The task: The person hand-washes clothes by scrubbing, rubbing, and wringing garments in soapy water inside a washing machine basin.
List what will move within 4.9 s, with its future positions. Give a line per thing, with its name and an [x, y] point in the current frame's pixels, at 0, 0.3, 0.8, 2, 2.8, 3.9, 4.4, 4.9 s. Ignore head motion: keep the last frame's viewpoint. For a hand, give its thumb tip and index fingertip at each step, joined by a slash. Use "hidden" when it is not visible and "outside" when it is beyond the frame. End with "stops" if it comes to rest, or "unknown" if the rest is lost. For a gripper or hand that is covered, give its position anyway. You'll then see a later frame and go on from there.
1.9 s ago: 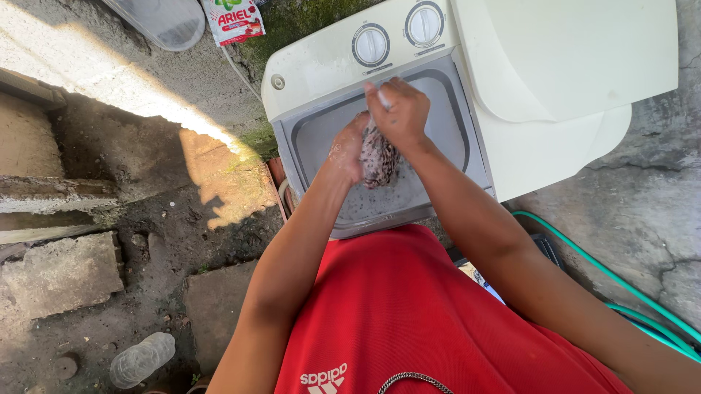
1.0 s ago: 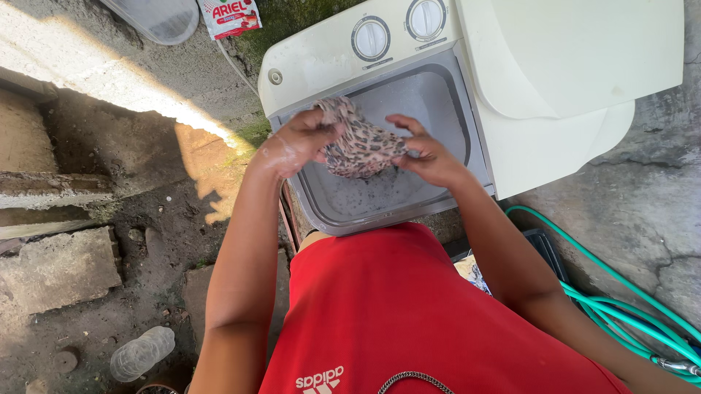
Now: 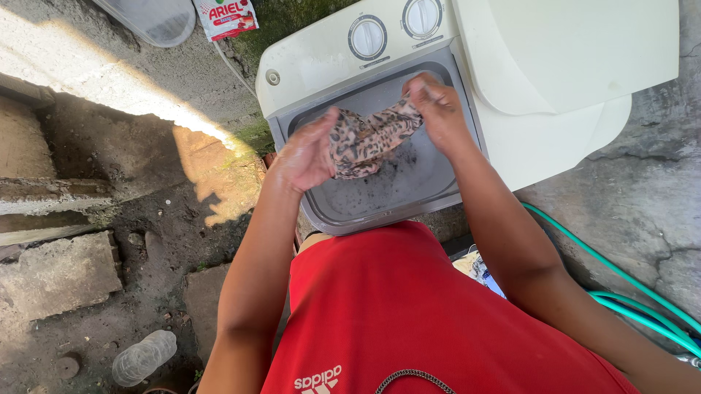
leopard-print garment: [365, 140] [368, 202] [367, 171] [372, 135] [354, 141] [351, 129] [376, 155] [358, 154]
left hand: [330, 113]/[346, 117] [334, 118]/[359, 122] [358, 120]/[371, 128] [372, 123]/[383, 130] [346, 129]/[367, 133] [355, 122]/[372, 121] [368, 136]/[382, 144] [339, 126]/[364, 127]
right hand: [412, 82]/[404, 100] [325, 151]/[332, 153] [350, 129]/[361, 137] [338, 169]/[359, 170] [345, 156]/[359, 154] [341, 152]/[353, 147] [384, 105]/[399, 125] [356, 138]/[357, 134]

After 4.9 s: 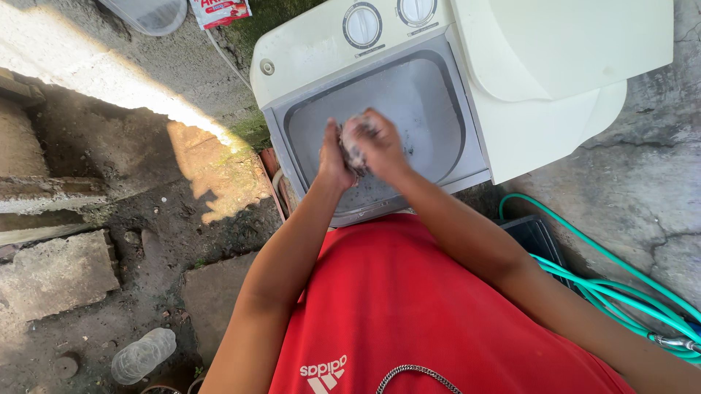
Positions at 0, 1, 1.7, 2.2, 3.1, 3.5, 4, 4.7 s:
leopard-print garment: [354, 144] [365, 126] [374, 172] [379, 116] [381, 130] [365, 118] [367, 143] [357, 108]
left hand: [334, 117]/[359, 117] [338, 130]/[320, 126] [362, 174]/[356, 171] [358, 126]/[367, 122] [343, 158]/[339, 131] [373, 111]/[366, 94] [356, 111]/[371, 115] [356, 88]/[363, 110]
right hand: [351, 127]/[353, 124] [395, 108]/[394, 104] [383, 165]/[394, 169] [341, 149]/[357, 147] [408, 125]/[416, 131] [348, 138]/[353, 137] [361, 102]/[378, 112] [347, 114]/[364, 84]

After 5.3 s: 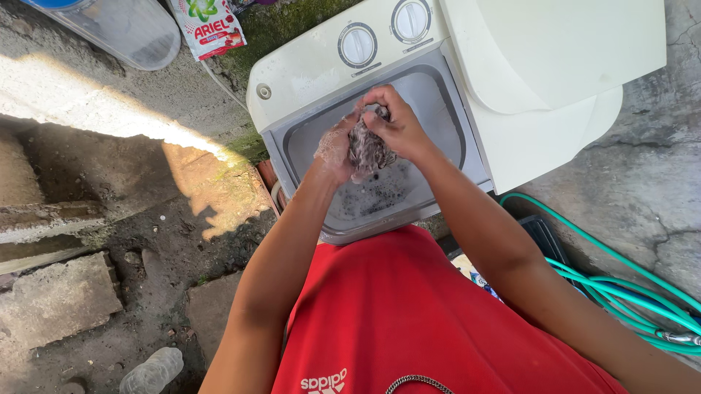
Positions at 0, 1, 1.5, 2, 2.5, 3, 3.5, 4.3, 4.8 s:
leopard-print garment: [371, 144] [350, 130] [350, 153] [348, 118] [358, 142] [357, 129] [376, 144] [360, 168] [362, 147]
left hand: [353, 109]/[371, 116] [369, 124]/[364, 110] [356, 150]/[369, 134] [333, 88]/[348, 89] [363, 122]/[362, 98] [318, 117]/[341, 116] [354, 121]/[360, 126] [368, 138]/[369, 157] [323, 132]/[342, 137]
right hand: [361, 113]/[366, 103] [338, 140]/[345, 148] [369, 151]/[377, 142] [345, 101]/[344, 103] [388, 179]/[386, 150] [384, 130]/[382, 124] [400, 112]/[396, 119] [382, 163]/[380, 148] [401, 108]/[397, 111]

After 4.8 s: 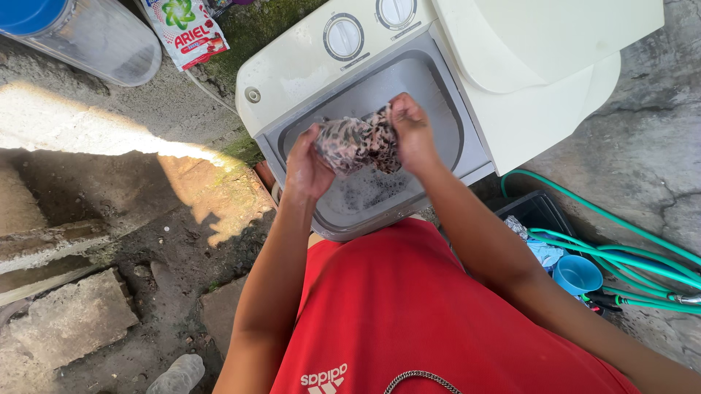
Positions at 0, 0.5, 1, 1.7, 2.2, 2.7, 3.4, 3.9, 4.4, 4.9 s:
leopard-print garment: [359, 142] [347, 139] [360, 171] [388, 155] [382, 136] [362, 127] [370, 133] [377, 125] [358, 114] [386, 140]
left hand: [319, 132]/[338, 134] [351, 123]/[361, 127] [359, 138]/[340, 148] [376, 115]/[385, 119] [368, 98]/[381, 103] [360, 100]/[364, 103] [351, 94]/[361, 103] [345, 133]/[350, 135] [352, 79]/[361, 80] [377, 145]/[373, 143]
right hand: [396, 99]/[391, 102] [321, 143]/[346, 159] [379, 176]/[376, 160] [379, 84]/[388, 109] [389, 138]/[383, 119] [360, 96]/[367, 105] [377, 108]/[371, 92] [395, 60]/[386, 80] [348, 117]/[362, 121] [397, 137]/[400, 132]

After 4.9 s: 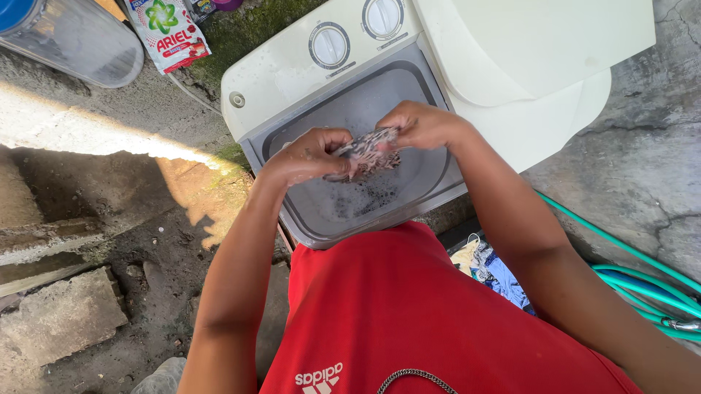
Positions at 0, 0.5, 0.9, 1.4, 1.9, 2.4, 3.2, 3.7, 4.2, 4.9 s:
leopard-print garment: [367, 153] [343, 137] [352, 140] [385, 135] [344, 143] [371, 159] [348, 124] [356, 122] [392, 162] [375, 153]
left hand: [356, 158]/[353, 156] [346, 100]/[350, 111] [337, 105]/[351, 111] [359, 175]/[354, 175] [344, 104]/[355, 99] [374, 141]/[364, 136] [339, 96]/[356, 94] [357, 126]/[360, 109] [347, 155]/[348, 127] [344, 187]/[340, 180]
right hand: [379, 151]/[383, 146] [319, 125]/[337, 128] [334, 96]/[348, 104] [431, 41]/[398, 59] [331, 130]/[347, 137] [379, 153]/[382, 144] [330, 132]/[345, 138] [380, 134]/[377, 141] [358, 137]/[358, 147] [395, 144]/[397, 147]

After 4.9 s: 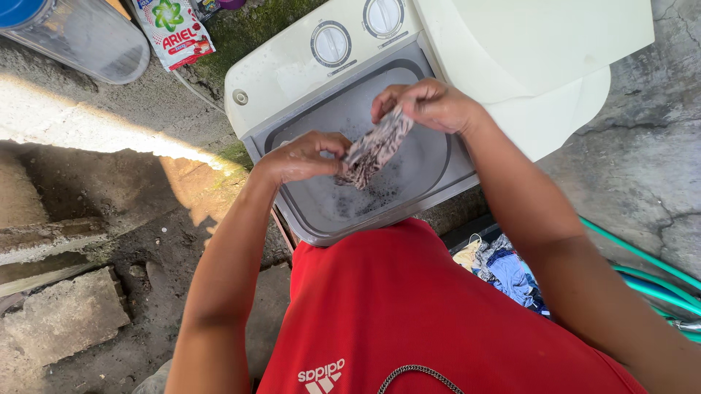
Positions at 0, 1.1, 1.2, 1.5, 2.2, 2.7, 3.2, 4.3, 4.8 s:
leopard-print garment: [375, 148] [372, 163] [375, 154] [368, 134] [360, 152] [364, 120] [339, 135] [359, 122] [350, 162]
left hand: [344, 182]/[340, 175] [358, 164]/[339, 164] [347, 178]/[327, 175] [323, 101]/[334, 103] [354, 104]/[348, 119] [335, 109]/[344, 119] [346, 107]/[362, 114] [357, 105]/[366, 118] [333, 88]/[342, 98]
right hand: [394, 138]/[396, 142] [379, 152]/[387, 150] [391, 127]/[391, 133] [307, 137]/[319, 136] [360, 166]/[361, 146] [407, 47]/[397, 69] [324, 148]/[344, 150] [334, 106]/[349, 122] [359, 161]/[368, 145]

